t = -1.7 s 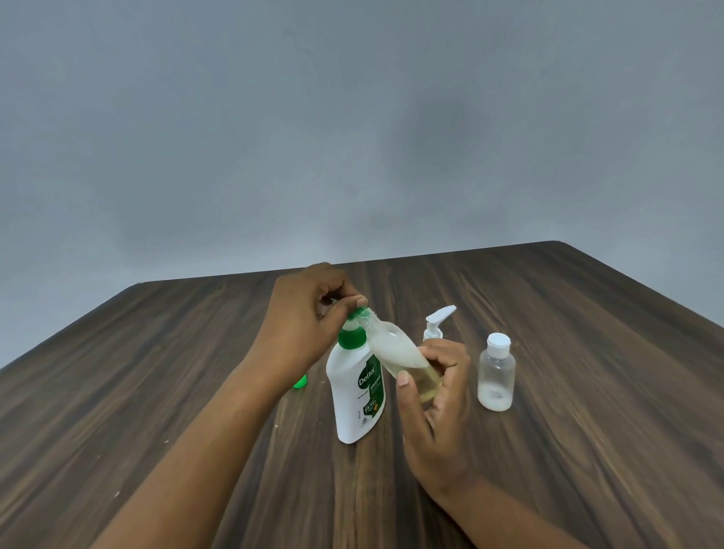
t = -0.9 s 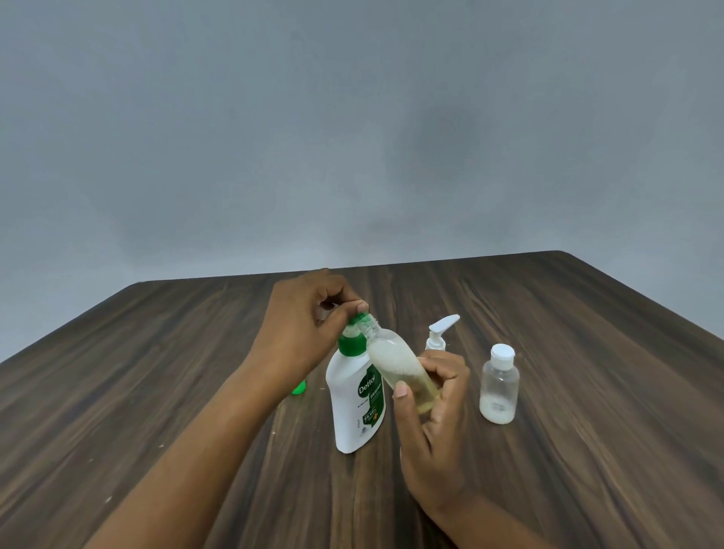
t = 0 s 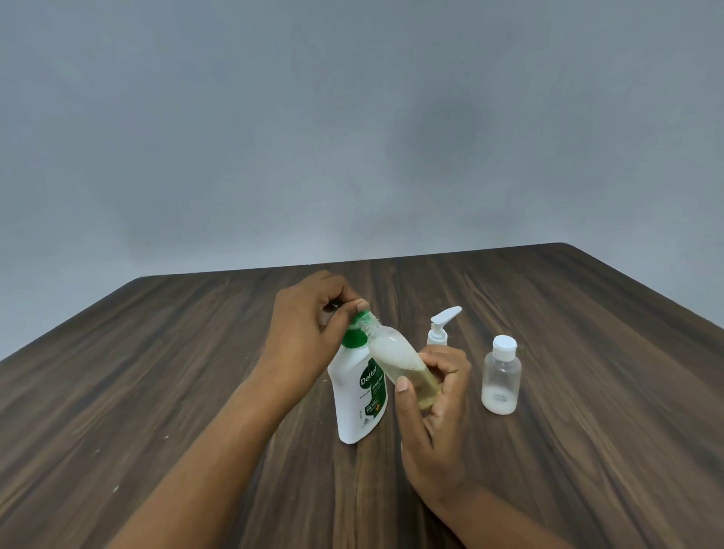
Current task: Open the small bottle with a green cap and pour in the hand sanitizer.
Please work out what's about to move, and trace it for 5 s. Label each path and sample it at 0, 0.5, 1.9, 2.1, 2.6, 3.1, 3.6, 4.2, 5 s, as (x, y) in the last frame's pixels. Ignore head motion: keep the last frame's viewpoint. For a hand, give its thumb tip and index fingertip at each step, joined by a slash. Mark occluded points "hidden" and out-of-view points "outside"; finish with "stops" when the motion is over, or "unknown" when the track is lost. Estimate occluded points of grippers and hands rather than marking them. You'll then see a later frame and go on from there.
left hand: (362, 298)/(359, 310) (366, 294)/(363, 305) (371, 295)/(364, 308) (369, 290)/(362, 302) (369, 290)/(364, 303) (363, 293)/(362, 302) (365, 292)/(364, 303) (365, 296)/(364, 305) (330, 281)/(331, 272)
right hand: (406, 375)/(417, 356) (406, 373)/(417, 354) (413, 372)/(423, 353) (410, 369)/(419, 350) (410, 368)/(421, 347) (404, 369)/(415, 351) (406, 370)/(416, 350) (388, 373)/(397, 344) (392, 378)/(402, 353)

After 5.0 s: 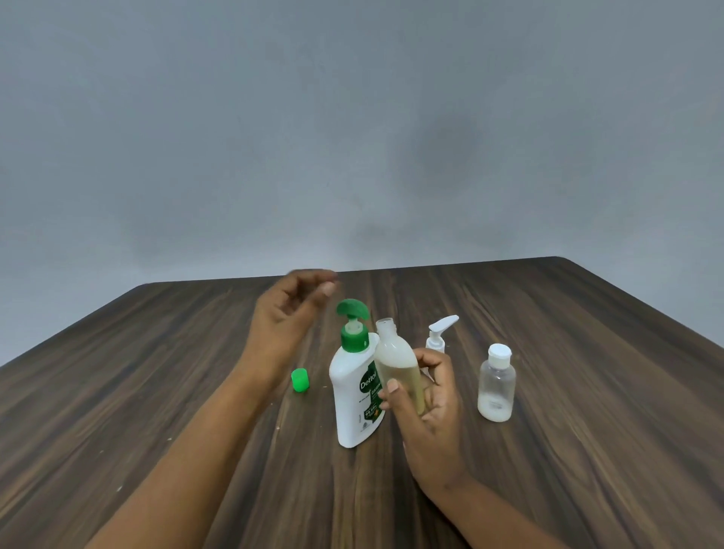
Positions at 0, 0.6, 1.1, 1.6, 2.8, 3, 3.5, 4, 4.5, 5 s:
small oval bottle of yellowish liquid: (398, 369) (368, 402) (365, 405) (360, 410) (364, 400) (363, 402) (363, 406) (352, 411) (355, 416) (342, 409)
green bottle cap: (300, 379) (300, 382) (292, 358) (336, 364) (341, 359) (341, 362) (333, 366) (315, 374) (319, 384) (302, 375)
left hand: (334, 288)/(334, 279) (308, 388)/(307, 370) (294, 350)/(298, 326) (348, 361)/(337, 343) (330, 361)/(318, 323) (330, 361)/(326, 323) (327, 361)/(339, 335) (306, 362)/(328, 351) (311, 369)/(330, 363) (290, 366)/(311, 357)
right hand: (390, 381)/(401, 357) (360, 416)/(374, 374) (356, 417)/(360, 380) (352, 419)/(355, 382) (360, 399)/(354, 364) (362, 401)/(354, 363) (366, 404)/(365, 368) (330, 434)/(365, 383) (376, 389)/(356, 429) (321, 439)/(348, 376)

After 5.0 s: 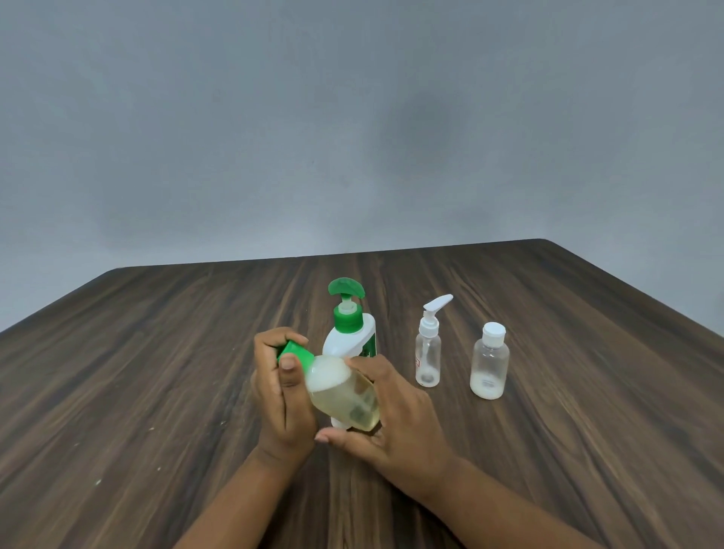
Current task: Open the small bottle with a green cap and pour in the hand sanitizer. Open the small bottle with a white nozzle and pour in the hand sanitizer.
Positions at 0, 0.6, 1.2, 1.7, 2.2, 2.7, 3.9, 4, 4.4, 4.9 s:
small oval bottle of yellowish liquid: (342, 392) (308, 398) (268, 381) (273, 384) (267, 386) stops
green bottle cap: (296, 358) (257, 367) (239, 341) (256, 345) stops
small clear cylindrical pump bottle: (428, 359) (428, 359) (428, 359) (425, 358) (381, 387) (373, 384) (400, 358) (401, 357) (404, 356) (407, 353)
white pump nozzle with tube: (430, 316) (430, 316) (430, 316) (428, 317) (371, 330) (290, 361) (234, 331) (251, 331) (207, 332) (244, 375)
left hand: (284, 349)/(305, 339) (240, 359)/(266, 342) (253, 323)/(248, 329) (280, 327)/(257, 337) (256, 331)/(233, 317) (319, 359)/(323, 325) (240, 320)/(243, 316) (261, 321)/(254, 319) (225, 319)/(150, 315) (252, 369)/(242, 371)
right hand: (316, 423)/(343, 358) (343, 407)/(341, 360) (396, 355)/(436, 315) (414, 351)/(422, 343) (360, 389)/(373, 363) (348, 386)/(354, 341) (397, 353)/(410, 334) (399, 353)/(414, 330) (402, 350)/(416, 329) (403, 347)/(417, 328)

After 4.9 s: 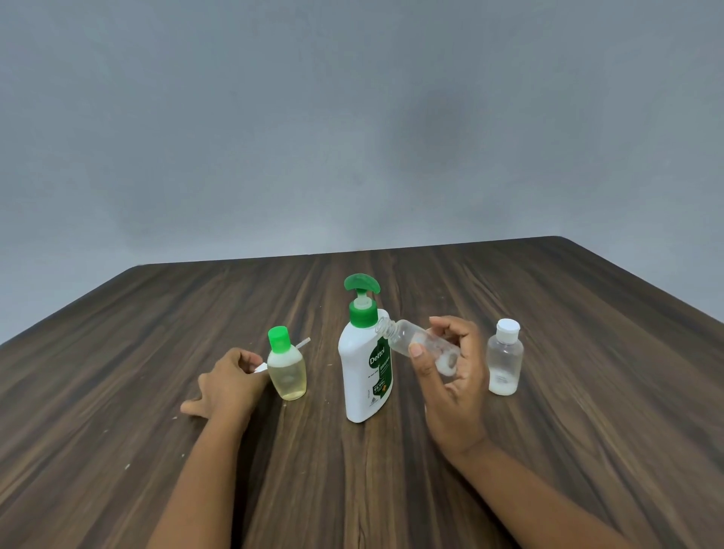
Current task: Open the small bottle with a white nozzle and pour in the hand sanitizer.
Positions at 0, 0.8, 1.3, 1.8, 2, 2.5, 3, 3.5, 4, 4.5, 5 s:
small clear cylindrical pump bottle: (422, 345) (418, 338) (420, 335) (418, 335) (419, 333) (412, 328) (411, 326) (413, 335) (410, 327) (410, 326) (416, 331)
left hand: (269, 362)/(259, 364) (207, 324)/(225, 320) (377, 263)/(375, 265) (381, 275)/(383, 272) (380, 278)/(382, 277) (375, 270)/(376, 273) (387, 265)/(376, 274) (381, 277)/(371, 288) (382, 268)/(367, 283) (382, 263)/(369, 281) (381, 273)/(367, 289)

